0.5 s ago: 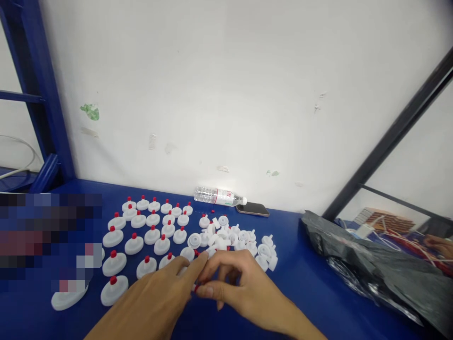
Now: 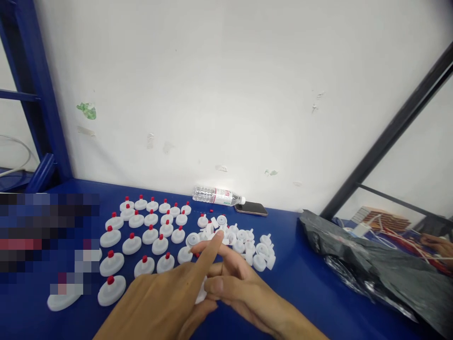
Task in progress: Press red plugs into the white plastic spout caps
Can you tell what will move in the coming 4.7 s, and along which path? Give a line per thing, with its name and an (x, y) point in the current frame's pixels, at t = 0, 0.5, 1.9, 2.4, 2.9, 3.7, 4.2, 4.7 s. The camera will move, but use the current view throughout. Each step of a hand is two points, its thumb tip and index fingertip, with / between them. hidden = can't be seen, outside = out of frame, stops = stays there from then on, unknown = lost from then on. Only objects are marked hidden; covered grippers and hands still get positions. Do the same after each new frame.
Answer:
white plastic spout cap: (201, 292) (199, 275) (153, 302) hidden hidden hidden hidden hidden
white plastic spout cap: (208, 253) (208, 253) (209, 255) (199, 282) (178, 283) (187, 298) (188, 300) (185, 279)
small red plug: (203, 259) (203, 259) (203, 259) (204, 265) (204, 269) hidden hidden (215, 256)
left hand: (199, 283)/(220, 243) (192, 277)/(210, 268) (144, 290)/(151, 285) unknown
right hand: (206, 289)/(193, 251) (211, 278)/(200, 247) (214, 250)/(210, 247) (206, 267)/(206, 266) (204, 271)/(204, 270) (199, 282)/(201, 272) (200, 280)/(201, 280) (213, 293)/(205, 272)

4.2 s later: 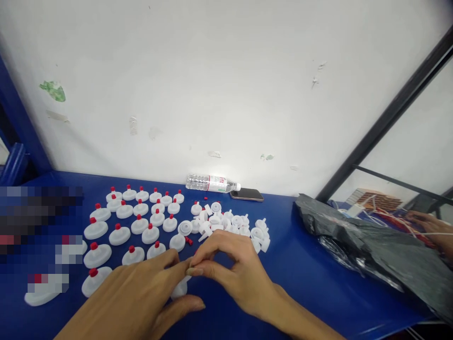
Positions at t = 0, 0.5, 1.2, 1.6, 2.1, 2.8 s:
white plastic spout cap: (180, 286) (174, 267) (200, 281) (202, 283) (193, 271) (174, 266)
small red plug: hidden (190, 247) (203, 254) (202, 259) (194, 249) (177, 257)
left hand: (186, 291)/(191, 275) (183, 263)/(184, 257) (212, 274)/(202, 284) (206, 268)/(201, 270) unknown
right hand: (187, 269)/(188, 269) (199, 283)/(188, 262) (198, 283)/(193, 273) (199, 287)/(200, 273) (183, 297)/(180, 260) (206, 249)/(195, 240)

